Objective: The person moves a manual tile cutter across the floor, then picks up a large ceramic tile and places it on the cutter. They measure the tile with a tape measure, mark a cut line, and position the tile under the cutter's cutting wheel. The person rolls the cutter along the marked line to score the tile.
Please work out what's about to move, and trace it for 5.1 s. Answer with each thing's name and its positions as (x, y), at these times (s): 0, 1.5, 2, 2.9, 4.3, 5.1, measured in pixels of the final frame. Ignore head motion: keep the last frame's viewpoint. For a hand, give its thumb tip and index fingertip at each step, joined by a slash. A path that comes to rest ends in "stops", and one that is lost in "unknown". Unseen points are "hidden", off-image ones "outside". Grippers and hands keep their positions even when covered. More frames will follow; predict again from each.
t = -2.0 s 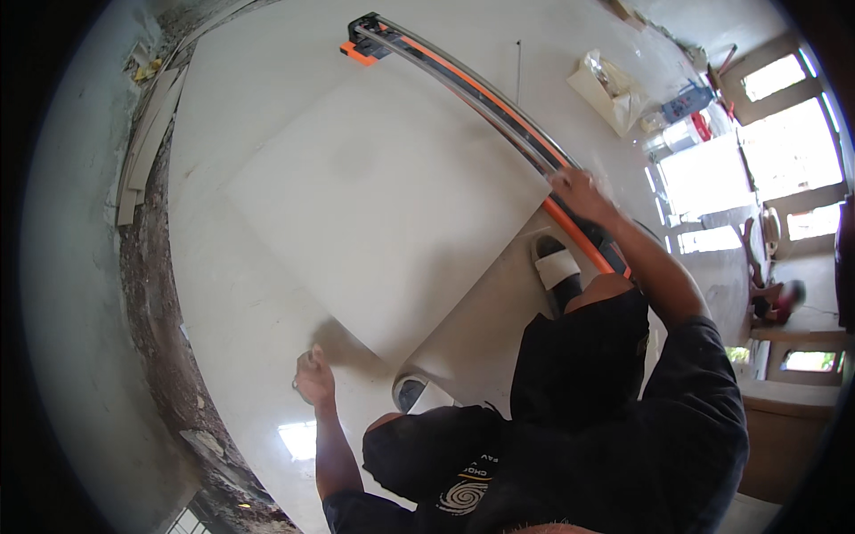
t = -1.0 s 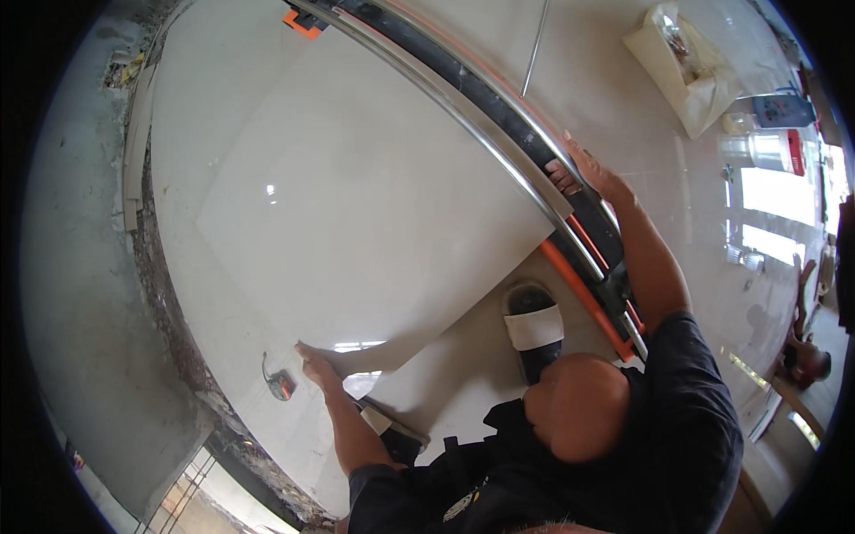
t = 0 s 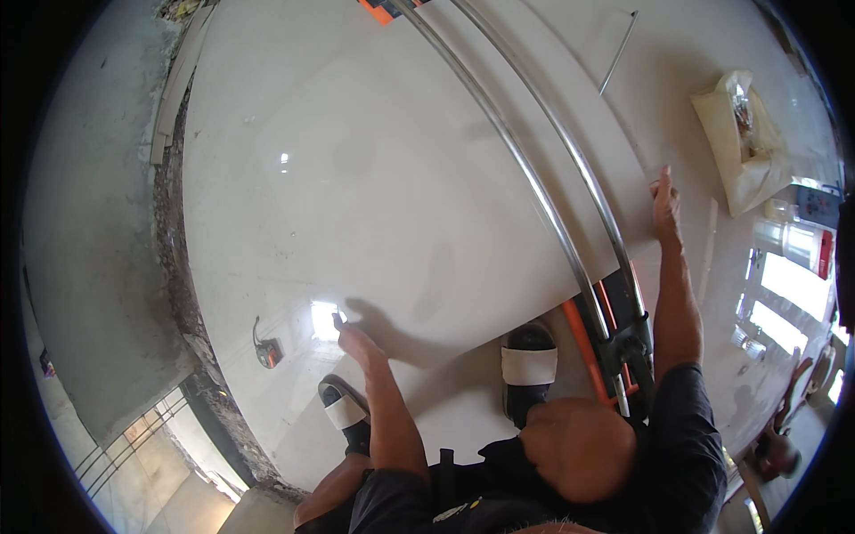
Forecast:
large white ceramic tile: (461, 180) (472, 158) (362, 176) (486, 74) (526, 135) (554, 123)
left hand: (333, 316)/(352, 316) (368, 266)/(379, 292) (307, 252)/(321, 276) (367, 185)/(374, 217) (391, 187)/(386, 202) (398, 215)/(398, 234)
right hand: (664, 169)/(656, 200) (692, 203)/(699, 198) (611, 239)/(631, 241) (649, 94)/(658, 120) (674, 131)/(673, 144) (659, 181)/(647, 191)

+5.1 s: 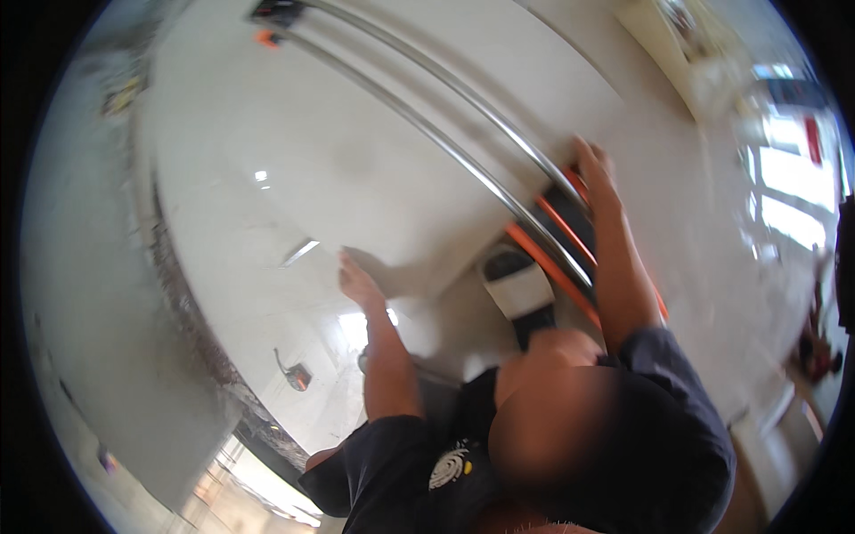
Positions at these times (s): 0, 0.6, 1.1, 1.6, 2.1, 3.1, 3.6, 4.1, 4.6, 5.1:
large white ceramic tile: (421, 133) (408, 124) (416, 130) (393, 151) (399, 144) (418, 181) (415, 184) (426, 190) (436, 198) (440, 181)
tile cutter sliding handle: (620, 295) (620, 295) (620, 295) (620, 295) (639, 301) (611, 255) (610, 255) (612, 261) (617, 265) (594, 248)
left hand: (338, 251)/(350, 260) (257, 194)/(278, 210) (259, 193)/(278, 208) (240, 201)/(239, 213) (300, 236)/(285, 227) (575, 312)/(561, 296) (578, 315)/(564, 296) (588, 323)/(577, 308) (596, 332)/(584, 318) (574, 324)/(564, 315)
right hand: (573, 131)/(567, 143) (558, 119)/(559, 131) (550, 120)/(549, 138) (643, 341)/(662, 309) (656, 402)/(669, 394) (660, 400)/(670, 377) (658, 392)/(667, 371) (665, 397)/(673, 378) (664, 392)/(673, 375) (649, 384)/(657, 367)

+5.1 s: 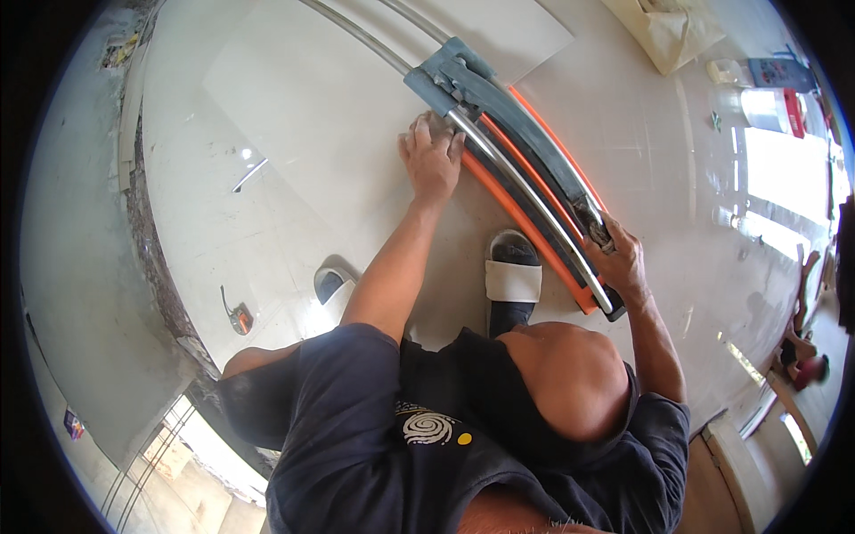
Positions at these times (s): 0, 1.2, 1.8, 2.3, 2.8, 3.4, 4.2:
large white ceramic tile: (374, 87) (337, 74) stops
tile cutter sliding handle: (518, 131) outside outside outside outside outside outside
left hand: (462, 139)/(449, 132) (416, 211)/(407, 161) (387, 204)/(378, 157) (380, 176)/(373, 146) (255, 17)/(240, 13) (265, 0)/outside (258, 22)/(247, 19)
right hand: (592, 241)/(599, 212) (324, 28)/(340, 13) outside outside outside outside outside

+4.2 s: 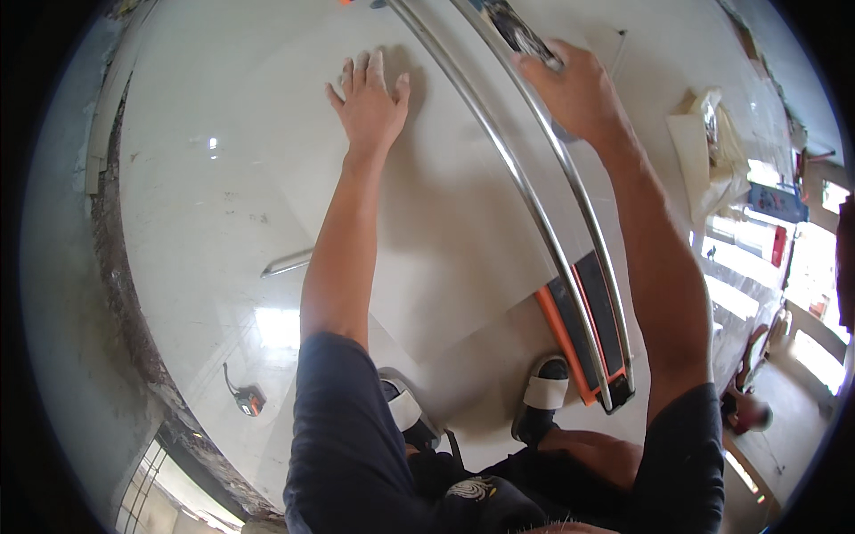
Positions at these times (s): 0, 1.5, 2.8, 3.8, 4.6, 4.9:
tile cutter sliding handle: (508, 21) (464, 0) hidden (592, 238) (620, 359) (620, 359)
left hand: (401, 80)/(373, 56) (626, 291)/(633, 267) (659, 162)/(652, 140) (490, 429)/(485, 407) (241, 357)/(230, 335) (183, 532)/(170, 478)
right hand: (517, 63)/(533, 58) (649, 113)/(642, 100) (602, 26)/outside (679, 432)/(688, 411) (652, 468)/(659, 452) outside

